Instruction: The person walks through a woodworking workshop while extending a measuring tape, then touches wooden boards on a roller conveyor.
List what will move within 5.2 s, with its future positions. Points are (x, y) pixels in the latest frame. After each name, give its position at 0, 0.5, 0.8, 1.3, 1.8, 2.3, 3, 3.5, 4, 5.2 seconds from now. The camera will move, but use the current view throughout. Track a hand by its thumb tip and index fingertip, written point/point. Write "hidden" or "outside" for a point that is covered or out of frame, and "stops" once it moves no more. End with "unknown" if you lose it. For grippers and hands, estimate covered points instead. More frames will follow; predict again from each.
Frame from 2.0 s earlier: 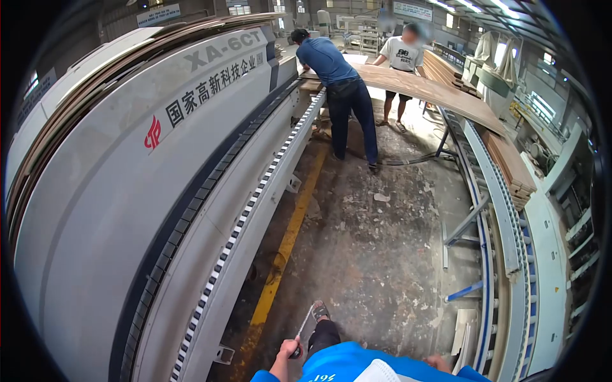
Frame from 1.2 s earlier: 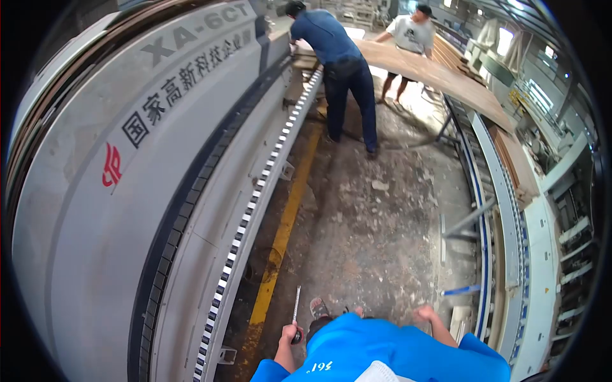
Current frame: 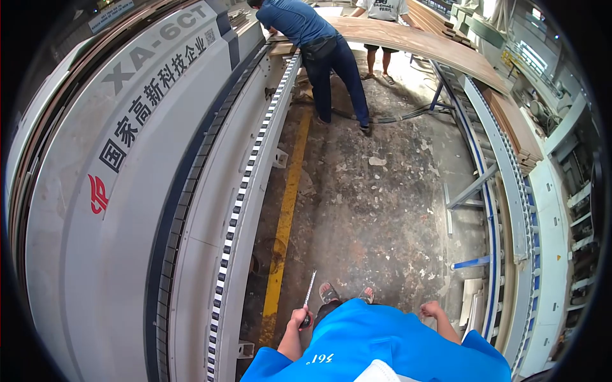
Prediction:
tape measure: (305, 319) (306, 331) (304, 325) (293, 309) (299, 340) (309, 351) (308, 344) (304, 344) (299, 342) (297, 328)
left hand: (307, 308)/(312, 317) (307, 318)/(312, 326) (306, 314)/(311, 322) (296, 296)/(300, 305) (300, 330)/(305, 338) (309, 340)/(313, 348) (308, 333)/(313, 341) (305, 332)/(311, 341) (300, 327)/(307, 337) (301, 315)/(303, 325)
right hand: (422, 308)/(421, 310) (420, 307)/(418, 309) (418, 314)/(417, 315) (412, 324)/(410, 325) (421, 310)/(420, 311) (430, 339)/(429, 339) (420, 318)/(419, 319) (417, 325)/(416, 327) (413, 324)/(412, 326) (412, 317)/(409, 319)

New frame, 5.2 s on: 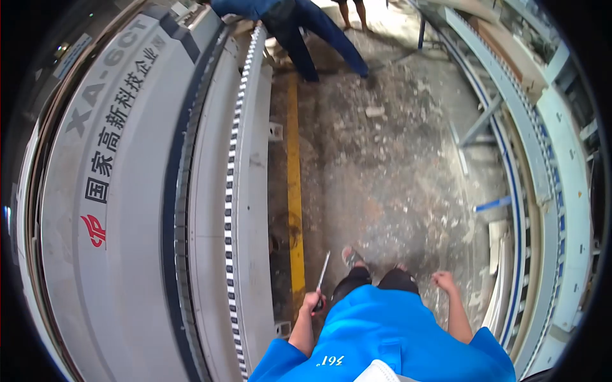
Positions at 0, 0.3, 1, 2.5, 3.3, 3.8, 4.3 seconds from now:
tape measure: (318, 304) (319, 325) (364, 351) outside (410, 377) outside outside
left hand: (320, 290)/(324, 299) (321, 306)/(326, 317) (365, 333)/(369, 340) (418, 381)/outside (402, 370)/(410, 370) (401, 378)/(404, 381) (388, 376)/(393, 378)
right hand: (435, 276)/(432, 278) (426, 292)/(425, 293) (443, 299)/(441, 300) (464, 289)/(461, 292) (473, 292)/(470, 294) (472, 300)/(469, 302) (473, 329)/(471, 329)

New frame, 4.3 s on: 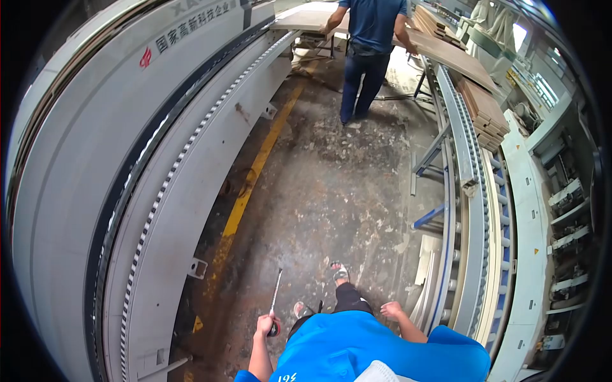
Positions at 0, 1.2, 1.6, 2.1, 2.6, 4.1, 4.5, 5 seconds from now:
tape measure: (273, 328) outside outside outside outside hidden hidden hidden
left hand: (272, 314)/(277, 321) outside outside outside outside unknown
right hand: (382, 307)/(379, 307) outside outside outside unknown

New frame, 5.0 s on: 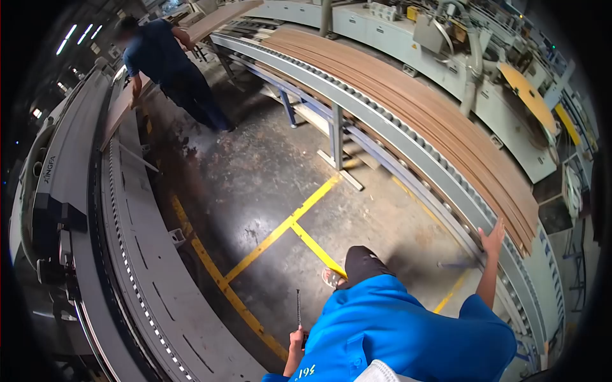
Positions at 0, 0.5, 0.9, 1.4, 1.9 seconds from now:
tape measure: (303, 338) (345, 346) (383, 370) outside (472, 373)
left hand: (301, 327)/(307, 335) (349, 332)/(353, 338) (389, 359)/(387, 365) (428, 368)/(421, 373) (482, 364)/(474, 368)
right hand: (480, 231)/(499, 220) (516, 275)/(529, 265) (531, 305)/(543, 299) (527, 312)/(540, 299) (540, 357)/(548, 353)

